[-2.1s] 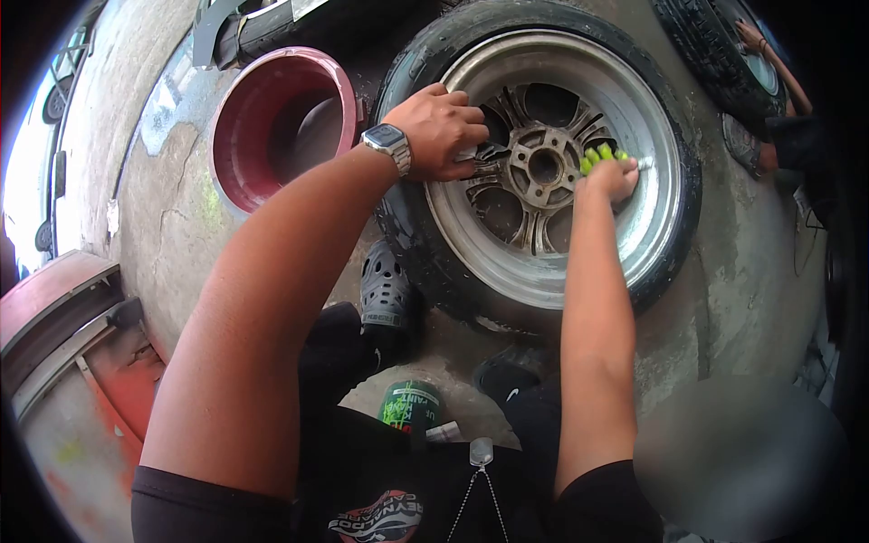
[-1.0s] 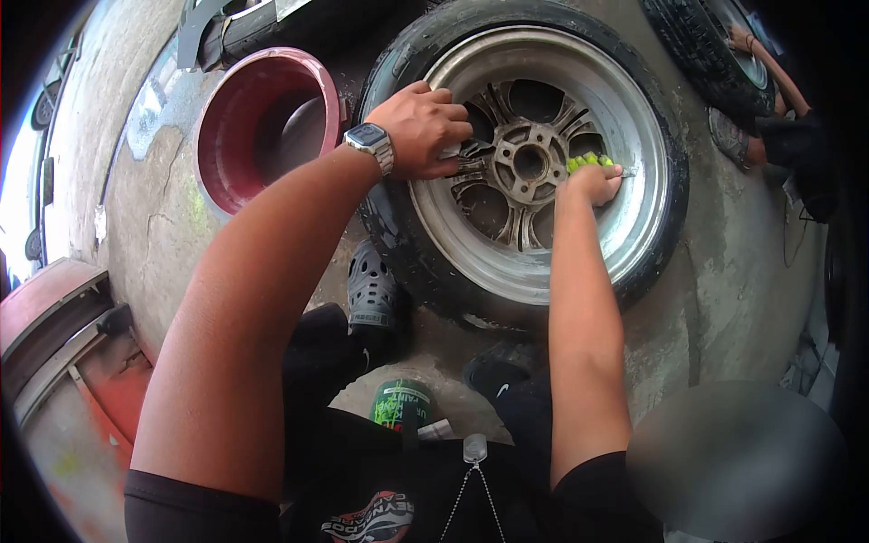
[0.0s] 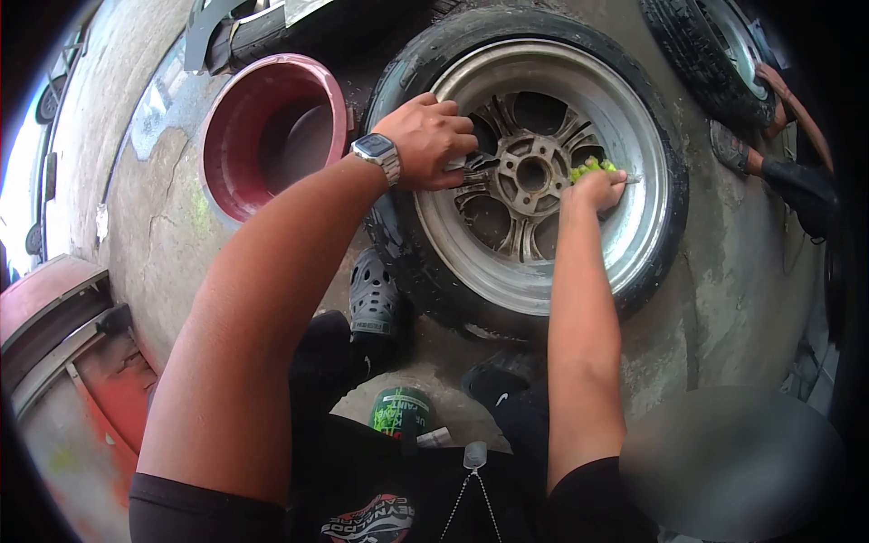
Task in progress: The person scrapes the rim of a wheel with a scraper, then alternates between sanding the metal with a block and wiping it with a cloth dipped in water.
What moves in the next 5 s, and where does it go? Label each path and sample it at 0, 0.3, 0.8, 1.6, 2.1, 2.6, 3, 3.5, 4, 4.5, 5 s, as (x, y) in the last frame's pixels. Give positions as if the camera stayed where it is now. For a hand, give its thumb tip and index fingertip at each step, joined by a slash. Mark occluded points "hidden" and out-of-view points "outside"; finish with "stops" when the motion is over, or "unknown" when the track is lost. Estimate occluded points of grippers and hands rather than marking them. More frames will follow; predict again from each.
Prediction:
small metal scraper with yellow-taped handle: (630, 179) (628, 185) (624, 199) (628, 197) (630, 199) (631, 186) (631, 172) (615, 125) (627, 122) (630, 127) (622, 113)
right hand: (624, 174)/(613, 164) (621, 180)/(608, 169) (617, 193)/(610, 188) (621, 197)/(609, 188) (627, 194)/(609, 186) (627, 185)/(611, 176) (625, 173)/(604, 167) (608, 118)/(586, 114) (628, 127)/(633, 133) (638, 126)/(653, 129) (632, 116)/(649, 121)

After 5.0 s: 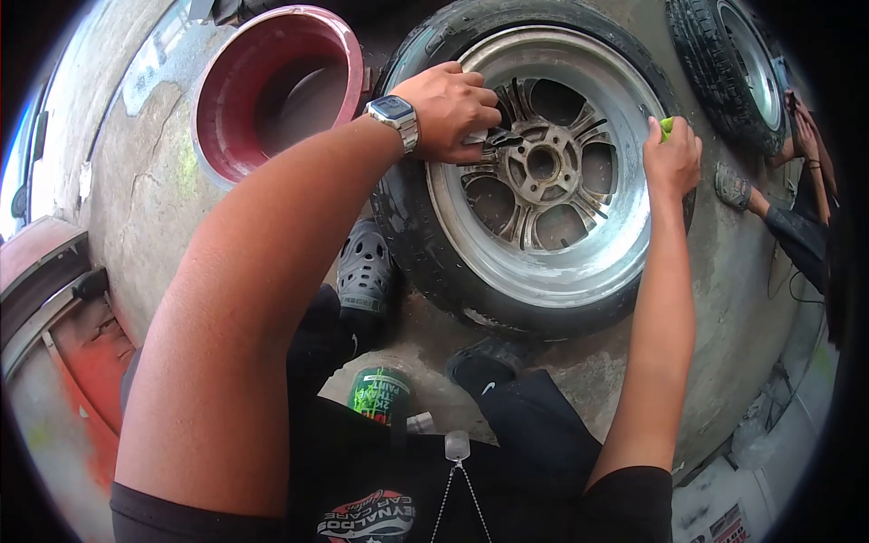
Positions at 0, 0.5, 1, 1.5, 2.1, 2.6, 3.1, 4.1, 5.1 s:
small metal scraper with yellow-taped handle: (649, 118) (649, 104) (637, 94) (566, 47) (537, 49) (696, 281) (613, 320) (613, 320) hidden
crumpled white cloth: (475, 136) (475, 136) (474, 138) (474, 137) (476, 137) (489, 116) (542, 169) (283, 91) (591, 307)
dark sandpaper piece: (501, 138) (501, 139) (500, 141) (500, 139) (501, 139) (515, 106) (595, 202) (598, 207) (649, 356)
left hand: (471, 149)/(477, 124) (474, 147)/(479, 125) (472, 148)/(478, 125) (473, 148)/(478, 125) (474, 151)/(478, 126) (495, 135)/(496, 108) (585, 243)/(566, 207) (298, 97)/(302, 85) (591, 321)/(596, 288)
right hand: (653, 122)/(668, 130) (653, 108)/(670, 114) (637, 92)/(640, 103) (568, 49)/(576, 57) (537, 47)/(550, 57) (702, 296)/(703, 289) (712, 332)/(727, 315) (605, 191)/(609, 188) (669, 353)/(663, 342)

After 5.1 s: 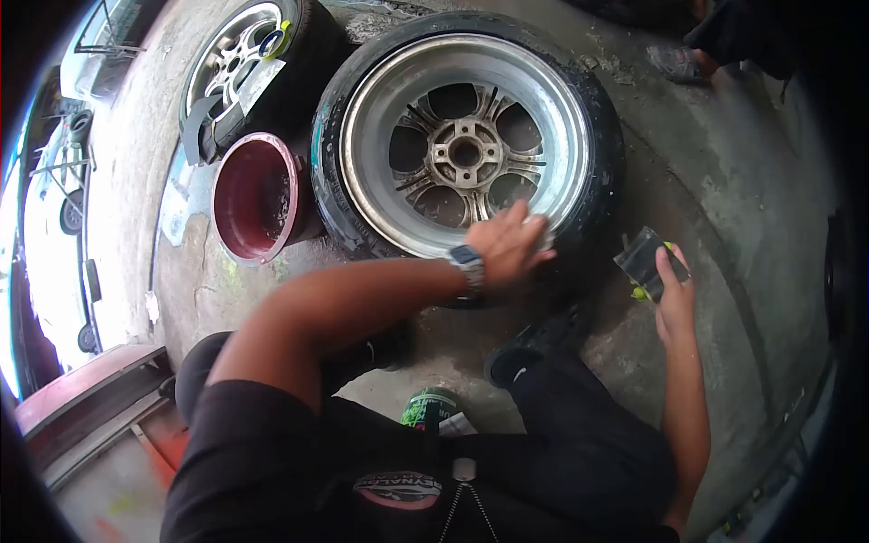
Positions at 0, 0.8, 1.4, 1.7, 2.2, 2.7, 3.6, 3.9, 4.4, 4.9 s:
crumpled white cloth: (543, 242) (502, 248) (409, 212) (438, 230) (410, 230) (415, 217) (412, 205) (411, 210) (375, 197) hidden
dark sandpaper piece: (646, 263) (628, 261) (568, 218) (552, 222) (534, 231) (517, 240) (480, 239) (467, 246) (521, 233) (511, 228)
left hand: (549, 255)/(540, 223) (510, 251)/(496, 232) (404, 226)/(410, 200) (433, 262)/(443, 218) (418, 251)/(434, 207) (410, 230)/(421, 198) (403, 219)/(415, 188) (398, 221)/(408, 193) (375, 210)/(376, 177) (327, 367)/(324, 359)
right hand: (664, 247)/(656, 241) (634, 249)/(646, 234) (565, 233)/(574, 211) (545, 257)/(559, 221) (543, 259)/(529, 221) (521, 258)/(518, 243) (480, 252)/(482, 244) (468, 272)/(470, 235) (523, 255)/(516, 231) (511, 244)/(506, 219)

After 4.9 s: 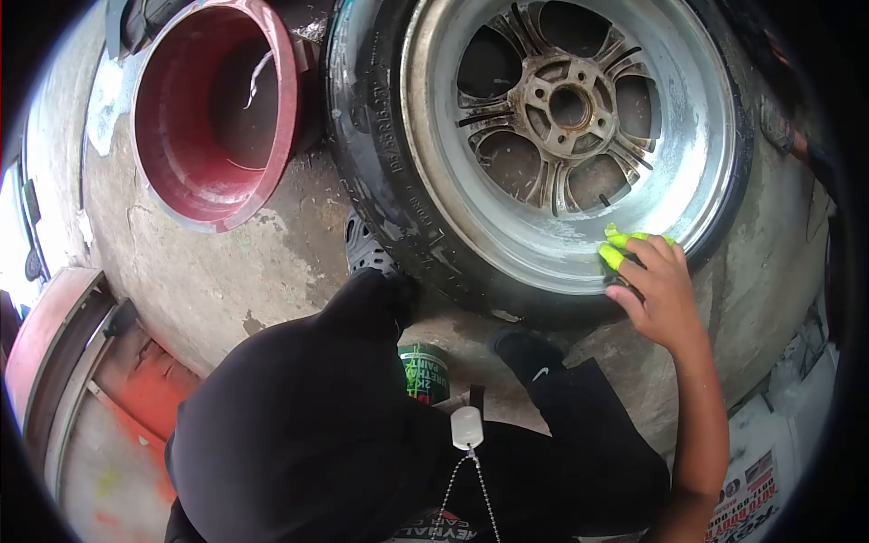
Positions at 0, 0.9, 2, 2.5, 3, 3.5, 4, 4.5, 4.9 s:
crumpled white cloth: hidden hidden (443, 144) (435, 146) (439, 145) (436, 204) (456, 261) (444, 257) (445, 267)
dark sandpaper piece: (621, 269) (630, 267) (684, 294) (680, 252) (680, 254) (660, 250) (552, 270) (490, 238) (500, 219)
left hand: (312, 338)/(305, 324) (319, 346)/(314, 332) (410, 166)/(470, 125) (435, 180)/(463, 137) (438, 189)/(464, 137) (462, 270)/(449, 174) (496, 277)/(490, 212) (481, 300)/(467, 214) (479, 243)/(496, 202)
right hand: (615, 288)/(618, 252) (608, 271)/(631, 246) (678, 296)/(701, 264) (671, 249)/(686, 232) (675, 261)/(689, 235) (656, 239)/(671, 233) (512, 246)/(573, 250) (471, 215)/(498, 200) (516, 223)/(536, 200)

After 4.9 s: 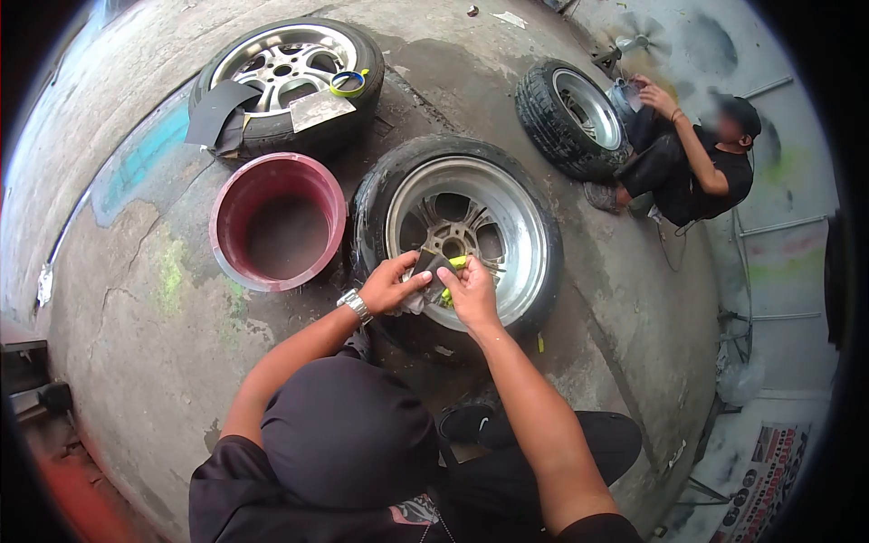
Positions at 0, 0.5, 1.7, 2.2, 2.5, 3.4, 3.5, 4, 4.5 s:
crumpled white cloth: (413, 299) (409, 302) (283, 239) (301, 195) (428, 210) (443, 268) (443, 270) (445, 269) (449, 277)
dark sandpaper piece: (433, 271) (442, 278) (489, 293) (523, 302) (472, 311) (488, 306) (448, 312) (474, 300) (478, 293)
left hand: (428, 276)/(430, 268) (425, 268)/(425, 266) (285, 266)/(266, 222) (298, 192)/(308, 192) (426, 231)/(422, 204) (432, 292)/(437, 267) (430, 291)/(436, 267) (428, 290)/(447, 249) (430, 299)/(443, 274)
right hand: (439, 271)/(445, 263) (460, 273)/(459, 263) (488, 287)/(496, 282) (527, 304)/(530, 298) (464, 316)/(470, 312) (492, 318)/(494, 319) (459, 324)/(460, 325) (467, 310)/(469, 317) (474, 299)/(480, 308)

